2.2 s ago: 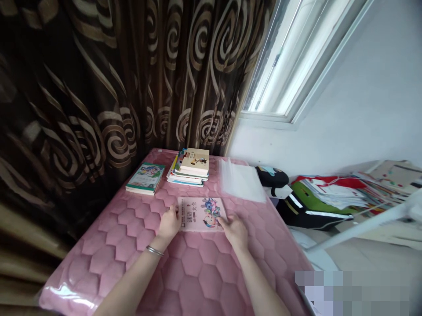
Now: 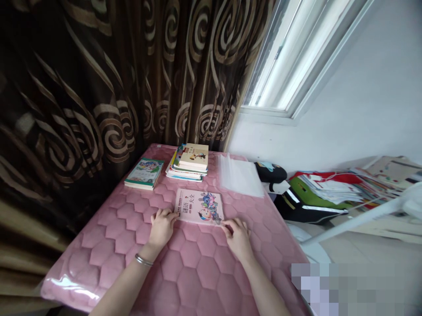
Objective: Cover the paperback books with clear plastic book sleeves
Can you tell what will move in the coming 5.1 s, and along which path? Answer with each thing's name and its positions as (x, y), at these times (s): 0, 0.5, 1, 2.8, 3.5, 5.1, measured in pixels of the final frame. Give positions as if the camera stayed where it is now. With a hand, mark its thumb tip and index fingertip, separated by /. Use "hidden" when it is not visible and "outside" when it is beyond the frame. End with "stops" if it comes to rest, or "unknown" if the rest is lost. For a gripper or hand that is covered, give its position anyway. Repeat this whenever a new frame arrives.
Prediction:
pink paperback book: (199, 206) (199, 204) (199, 206) (200, 214) (194, 209) (176, 199)
left hand: (173, 218)/(179, 215) (195, 221)/(195, 218) (174, 218)/(179, 214) (188, 211)/(186, 211) (184, 203)/(182, 207) (163, 203)/(163, 207)
right hand: (224, 226)/(222, 225) (203, 223)/(206, 218) (222, 224)/(216, 220) (211, 217)/(217, 221) (207, 203)/(203, 210) (191, 211)/(190, 211)

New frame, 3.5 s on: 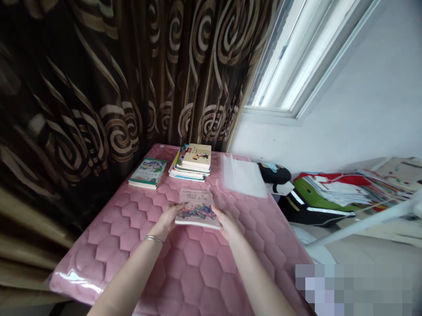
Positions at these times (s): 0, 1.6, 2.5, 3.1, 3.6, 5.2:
pink paperback book: (197, 208) (179, 198) (145, 170) (145, 171) (145, 170) (149, 170)
left hand: (187, 203)/(185, 206) (167, 202)/(166, 205) (134, 183)/(135, 175) (132, 185)/(132, 178) (131, 185)/(131, 178) (180, 213)/(180, 206)
right hand: (210, 203)/(206, 209) (194, 210)/(193, 211) (160, 174)/(160, 177) (158, 176)/(160, 178) (157, 178)/(159, 179) (234, 184)/(235, 182)

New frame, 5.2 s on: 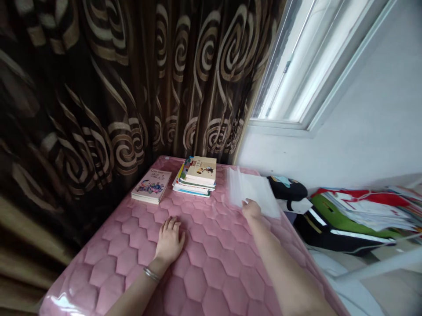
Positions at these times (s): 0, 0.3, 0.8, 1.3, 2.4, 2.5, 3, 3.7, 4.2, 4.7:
clear plastic book sleeve: (251, 191) (250, 192) (231, 237) (216, 245) (193, 234) (188, 235) (199, 251) (203, 251) (202, 251) (198, 250)
left hand: (182, 232)/(182, 224) (182, 232)/(181, 224) (180, 228)/(182, 223) (183, 230)/(183, 225) (160, 233)/(162, 234) (153, 234)/(154, 239) (156, 251)/(152, 251) (216, 264)/(212, 238) stops
right hand: (242, 200)/(243, 198) (254, 201)/(251, 201) (219, 251)/(212, 245) (241, 246)/(239, 243) (226, 248)/(230, 236) (229, 247)/(231, 237) (243, 254)/(237, 248) (247, 258)/(238, 249) (219, 199)/(218, 199) (211, 172)/(211, 176)

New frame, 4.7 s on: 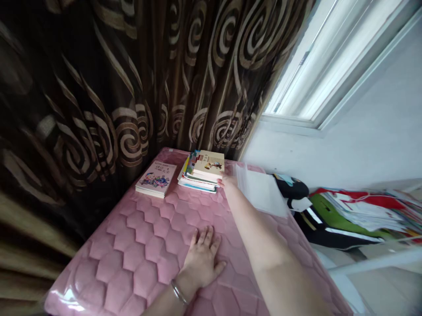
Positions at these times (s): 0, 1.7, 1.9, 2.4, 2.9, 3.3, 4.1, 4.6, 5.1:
cream illustrated paperback book: (209, 163) hidden (235, 241) (237, 246) stops
left hand: (227, 264)/(221, 236) (214, 267)/(214, 241) (211, 283)/(213, 247) (214, 281)/(216, 256) (214, 278)/(215, 256) (214, 277)/(215, 258) stops

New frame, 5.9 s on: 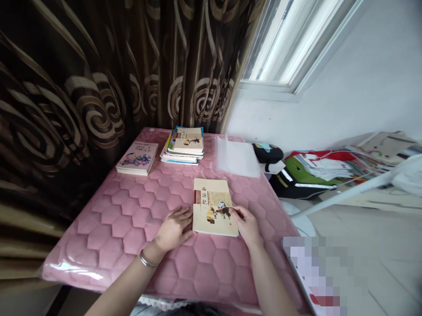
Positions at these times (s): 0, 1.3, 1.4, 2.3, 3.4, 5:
clear plastic book sleeve: (188, 213) (188, 214) (187, 214) (188, 214) (182, 203) (191, 194)
left hand: (194, 232)/(197, 218) (195, 233)/(196, 221) (195, 233)/(196, 222) (198, 226)/(198, 210) (152, 201)/(152, 202) (176, 176)/(178, 172)
right hand: (230, 208)/(229, 211) (230, 207)/(228, 210) (230, 207)/(228, 211) (222, 200)/(221, 204) (223, 202)/(221, 203) unknown

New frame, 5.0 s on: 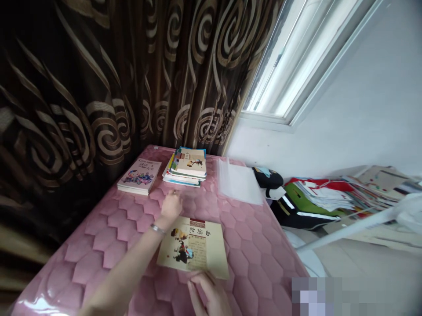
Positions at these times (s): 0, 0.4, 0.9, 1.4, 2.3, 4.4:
clear plastic book sleeve: (193, 219) (192, 231) (192, 229) (195, 217) (195, 205) (199, 201)
left hand: (179, 199)/(181, 194) (169, 215)/(173, 215) (169, 212)/(172, 216) (173, 213)/(169, 222) (180, 191)/(179, 190) (177, 205)/(173, 199)

